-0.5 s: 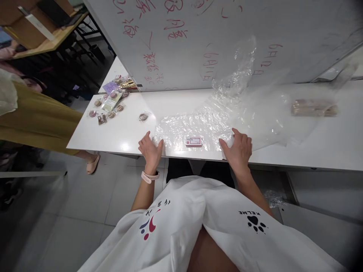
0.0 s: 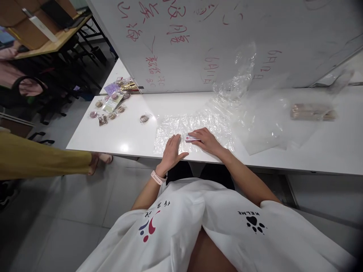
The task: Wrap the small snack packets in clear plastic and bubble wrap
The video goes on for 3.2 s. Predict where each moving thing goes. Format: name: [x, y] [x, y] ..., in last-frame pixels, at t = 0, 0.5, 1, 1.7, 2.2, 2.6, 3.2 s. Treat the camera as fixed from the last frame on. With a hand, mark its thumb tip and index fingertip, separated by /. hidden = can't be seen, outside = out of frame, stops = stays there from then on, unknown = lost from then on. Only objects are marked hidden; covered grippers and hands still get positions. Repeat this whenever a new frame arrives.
pink and white snack packet: [192, 138] [192, 137] [199, 138] [212, 143] [202, 145] [194, 146] hidden
clear plastic wrap sheet: [193, 134] [191, 135] [204, 137] [211, 137] [195, 129] [192, 136] [193, 136]
left hand: [189, 153]/[183, 136] [164, 138]/[156, 129] [193, 134]/[197, 129] [202, 138]/[206, 135] [202, 141]/[202, 131] [189, 147]/[189, 133] [201, 161]/[198, 146]
right hand: [192, 142]/[187, 135] [193, 140]/[188, 134] [193, 139]/[191, 134] [225, 135]/[227, 141] [191, 152]/[189, 135] [193, 156]/[187, 138] [204, 140]/[191, 138]

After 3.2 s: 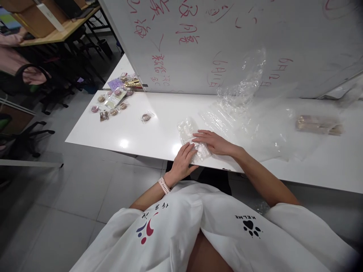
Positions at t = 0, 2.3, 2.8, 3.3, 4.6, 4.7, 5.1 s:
clear plastic wrap sheet: [218, 121] [218, 121] [218, 121] [218, 121] [200, 130] [201, 129] [187, 127]
left hand: [200, 166]/[199, 150] [175, 141]/[168, 133] [176, 140]/[172, 134] [177, 141]/[174, 136] [190, 134]/[185, 131] [191, 132]/[189, 131] [175, 100]/[190, 102]

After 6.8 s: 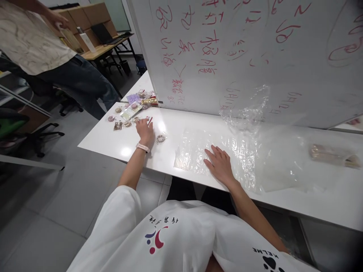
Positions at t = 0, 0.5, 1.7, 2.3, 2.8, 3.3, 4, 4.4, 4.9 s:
clear plastic wrap sheet: [214, 155] [214, 155] [214, 155] [214, 155] [214, 155] [214, 155] [205, 152] [208, 153] [215, 153]
pink and white snack packet: [149, 121] [162, 124] [163, 126] [165, 123] [204, 151] [214, 161] [211, 160] [206, 158] hidden
left hand: [152, 123]/[150, 121] [158, 121]/[158, 116] [158, 107]/[153, 104] [166, 127]/[162, 121] [207, 154]/[201, 150] [205, 164]/[203, 148] [196, 152]/[189, 140] [216, 163]/[213, 147] [221, 167]/[222, 159]
right hand: [205, 159]/[205, 151] [206, 159]/[205, 151] [206, 159]/[206, 151] [206, 159]/[205, 151] [228, 154]/[227, 146] [253, 178]/[255, 172] [222, 160]/[223, 164] [215, 161]/[208, 158] [229, 161]/[227, 147]

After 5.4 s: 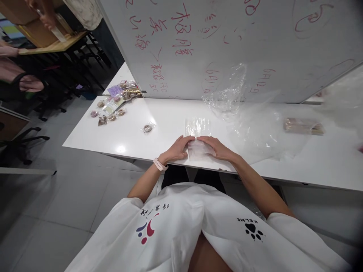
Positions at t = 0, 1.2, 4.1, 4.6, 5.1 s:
clear plastic wrap sheet: [199, 140] [195, 133] hidden hidden hidden
crumpled clear plastic film: [226, 94] [226, 94] [226, 94] [212, 96] [198, 141]
left hand: [187, 153]/[197, 140] [194, 139]/[192, 133] [190, 123]/[191, 123] [181, 116]/[183, 118] [186, 141]/[179, 131]
right hand: [203, 152]/[196, 139] [195, 141]/[195, 133] unknown

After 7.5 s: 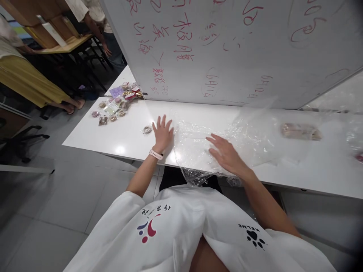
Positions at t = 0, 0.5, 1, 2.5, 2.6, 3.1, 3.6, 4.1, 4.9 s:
crumpled clear plastic film: [213, 147] [213, 147] [213, 147] [193, 141] [192, 140] [192, 137] [197, 141] [197, 139] [199, 137]
round snack in clear wrapper: [147, 130] [130, 118] hidden [197, 152] [197, 152] [198, 150] [198, 150] [196, 141] [192, 140]
left hand: [172, 129]/[171, 121] [134, 119]/[129, 113] unknown
right hand: [213, 149]/[209, 139] [200, 152]/[198, 141] [198, 155]/[198, 141] [205, 137]/[199, 133] [202, 151]/[197, 144] [201, 153]/[194, 146] [202, 146]/[203, 144] [203, 138]/[202, 140] [196, 145]/[192, 139]

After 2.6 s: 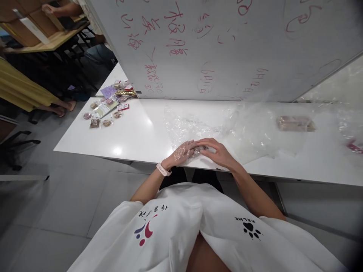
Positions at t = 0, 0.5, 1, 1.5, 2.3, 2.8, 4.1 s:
crumpled clear plastic film: [190, 138] [190, 135] [195, 138] [194, 136] [197, 134] [198, 136] [191, 132]
round snack in clear wrapper: [196, 150] [196, 148] [197, 148] [194, 140] [191, 138] [198, 138] [191, 133]
left hand: [194, 151]/[200, 145] [197, 156]/[198, 147] [188, 144]/[187, 140] [186, 134]/[182, 138] [185, 135]/[185, 131] [189, 142]/[195, 143] [188, 130]/[184, 128]
right hand: [200, 149]/[195, 142] [200, 150]/[192, 144] [200, 144]/[200, 141] [200, 135]/[199, 137] [194, 143]/[189, 137] [208, 145]/[204, 143] [195, 134]/[194, 131]

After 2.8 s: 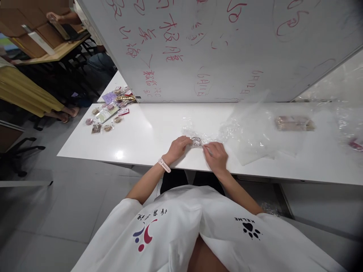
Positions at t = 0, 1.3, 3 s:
crumpled clear plastic film: [197, 138] [190, 135] hidden
round snack in clear wrapper: [196, 141] [190, 135] hidden
left hand: [188, 144]/[194, 145] [186, 133]/[183, 131] [180, 121]/[182, 119]
right hand: [207, 147]/[203, 145] [193, 137]/[193, 133] unknown

